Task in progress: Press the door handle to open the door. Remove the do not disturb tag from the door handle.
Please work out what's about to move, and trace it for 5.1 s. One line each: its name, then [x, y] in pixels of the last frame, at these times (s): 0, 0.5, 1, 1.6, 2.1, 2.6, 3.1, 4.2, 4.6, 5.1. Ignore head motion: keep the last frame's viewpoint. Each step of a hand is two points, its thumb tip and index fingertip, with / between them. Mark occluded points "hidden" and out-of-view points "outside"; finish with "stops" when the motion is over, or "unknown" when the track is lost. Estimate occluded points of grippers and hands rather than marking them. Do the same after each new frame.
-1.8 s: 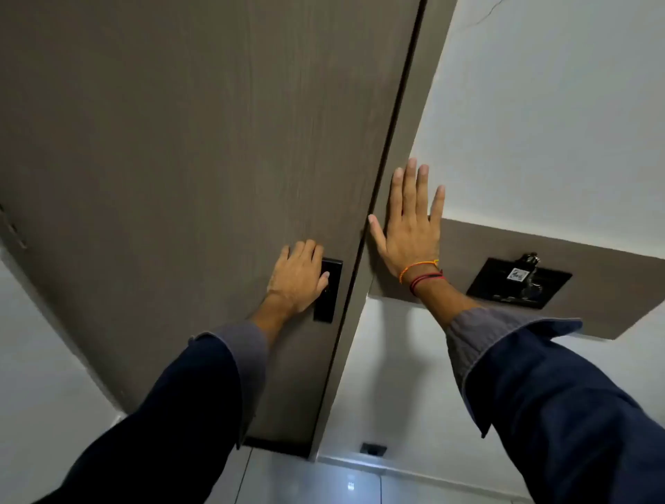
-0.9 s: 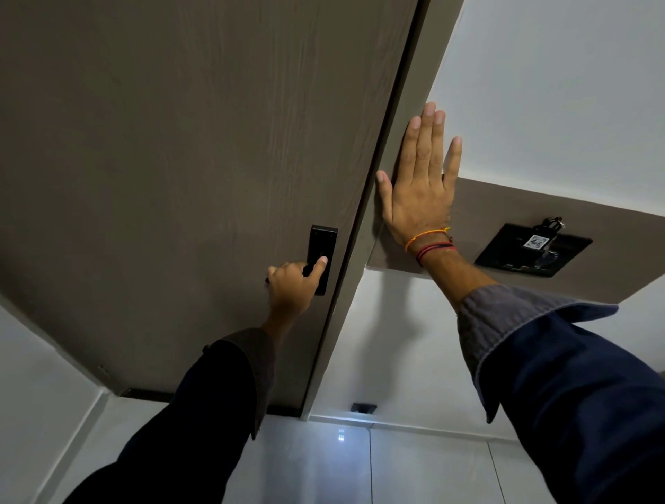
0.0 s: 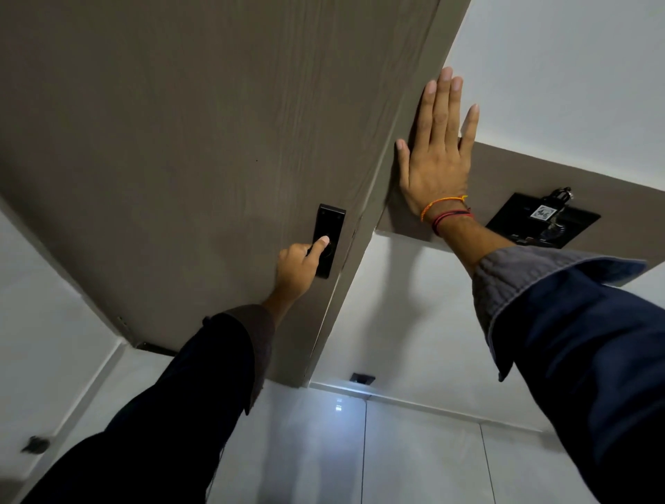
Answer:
grey-brown wooden door: [229, 171] [225, 198] [333, 238] [509, 250] [492, 400] [324, 487] [219, 499] hidden hidden hidden
black lever door handle: [304, 255] [291, 270] [140, 478] stops
white do not disturb tag: hidden hidden [367, 313] [367, 313] [367, 313] [275, 416] [245, 430] [319, 316] [424, 352] [595, 408]
left hand: [324, 238]/[306, 267] [320, 264]/[291, 283] [340, 239]/[292, 214] [399, 122]/outside [355, 155]/outside unknown
right hand: [406, 131]/[442, 84] [406, 160]/[440, 106] [435, 154]/[476, 89] [442, 130]/[492, 36] [359, 195]/[376, 110] [236, 371]/[252, 350] [193, 370]/[197, 362] [322, 261]/[329, 270] [458, 294]/[457, 297] [627, 425]/[618, 419]

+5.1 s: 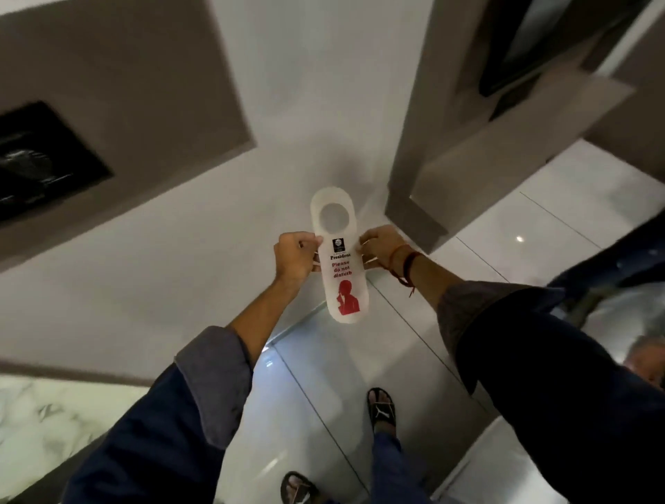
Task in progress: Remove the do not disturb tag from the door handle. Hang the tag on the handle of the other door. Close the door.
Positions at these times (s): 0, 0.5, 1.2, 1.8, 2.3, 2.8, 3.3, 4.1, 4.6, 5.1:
white do not disturb tag: [340, 256] [451, 213] [451, 188] [455, 189] [449, 202] [449, 202] hidden hidden hidden hidden
left hand: [321, 240]/[325, 245] [433, 212]/[432, 212] [442, 188]/[437, 189] [438, 190]/[437, 189] [339, 210]/[324, 173] outside unknown
right hand: [361, 252]/[359, 249] [466, 213]/[468, 212] [464, 192]/[460, 192] [462, 198]/[463, 191] [363, 206]/[367, 170] outside unknown

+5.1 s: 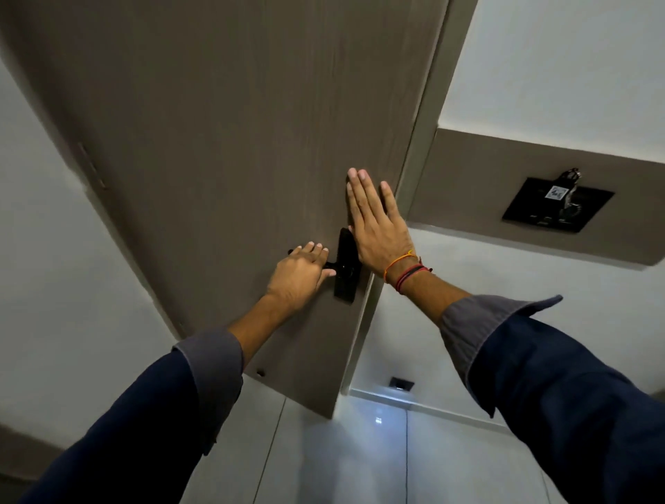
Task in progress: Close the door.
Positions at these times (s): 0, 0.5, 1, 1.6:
grey-brown wooden door: [255, 182] [273, 159] [284, 159] [285, 155]
black lever door handle: [317, 262] [336, 224] [341, 219] [341, 213]
left hand: [331, 271]/[320, 250] [351, 238]/[339, 221] [355, 231]/[343, 232] [352, 229]/[339, 224]
right hand: [355, 217]/[356, 177] [382, 180]/[368, 154] [382, 171]/[367, 147] [380, 169]/[366, 144]

